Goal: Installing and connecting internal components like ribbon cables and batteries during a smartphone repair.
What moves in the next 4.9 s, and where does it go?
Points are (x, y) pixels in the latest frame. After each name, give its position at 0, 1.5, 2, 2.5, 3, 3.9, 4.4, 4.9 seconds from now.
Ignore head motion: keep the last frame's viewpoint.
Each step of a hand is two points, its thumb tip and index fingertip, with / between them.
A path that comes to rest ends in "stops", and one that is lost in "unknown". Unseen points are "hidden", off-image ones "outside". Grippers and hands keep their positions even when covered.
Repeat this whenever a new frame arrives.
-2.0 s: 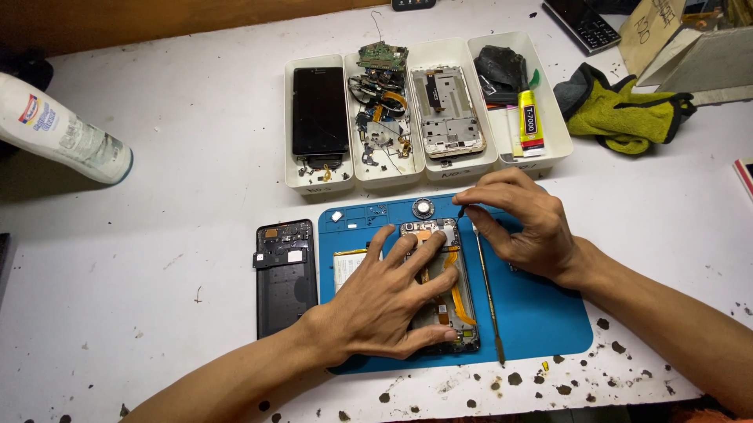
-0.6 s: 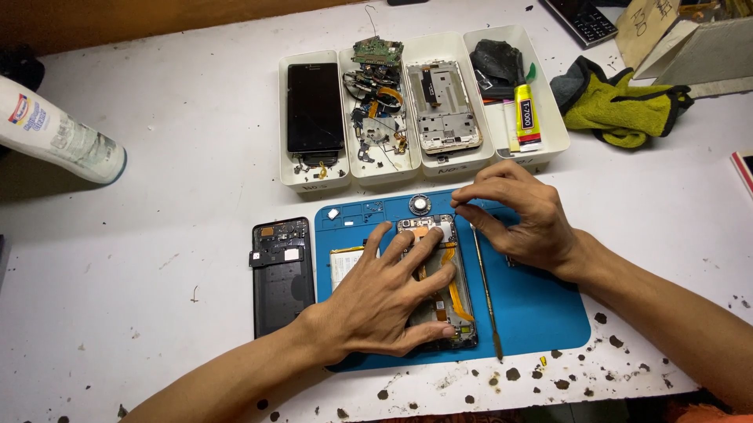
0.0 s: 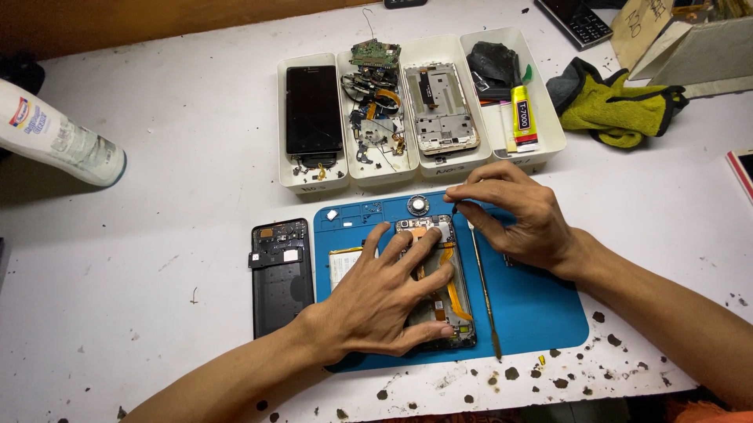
small black precision screwdriver: (454, 207) (476, 182) (450, 202) (451, 202) (446, 204) (450, 201) (445, 201) (444, 204)
left hand: (453, 334)/(450, 270) (418, 265)/(423, 224) (425, 247)/(417, 212) (423, 252)/(414, 213) (422, 253)/(413, 216) (425, 255)/(413, 216) stops
right hand: (459, 208)/(452, 190) (486, 183)/(484, 173) (472, 205)/(462, 199) (472, 205)/(463, 202) (466, 207)/(458, 203) (468, 206)/(463, 201) (466, 208)/(457, 206) (468, 210)/(458, 206)

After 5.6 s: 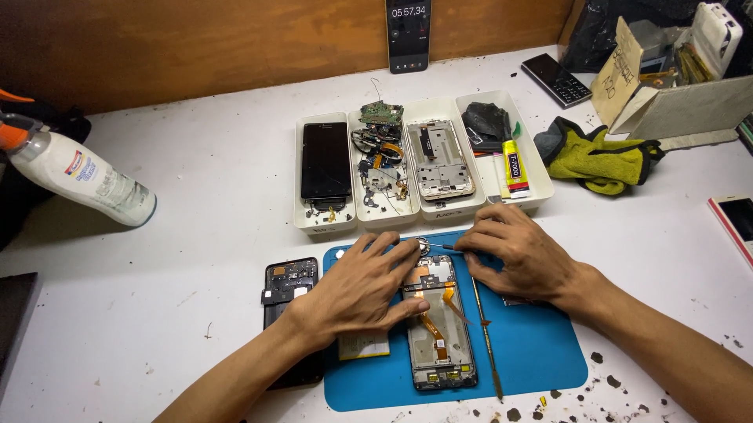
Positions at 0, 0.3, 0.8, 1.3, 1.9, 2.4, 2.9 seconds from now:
small black precision screwdriver: (447, 247) (439, 245) (450, 247) (439, 246) (440, 245) (439, 243) (479, 243)
right hand: (466, 252)/(457, 249) (461, 252)/(451, 251) (466, 253)/(460, 250) (461, 251)/(452, 249) (461, 248)/(454, 246) (459, 247)/(453, 245) (489, 242)/(483, 241)

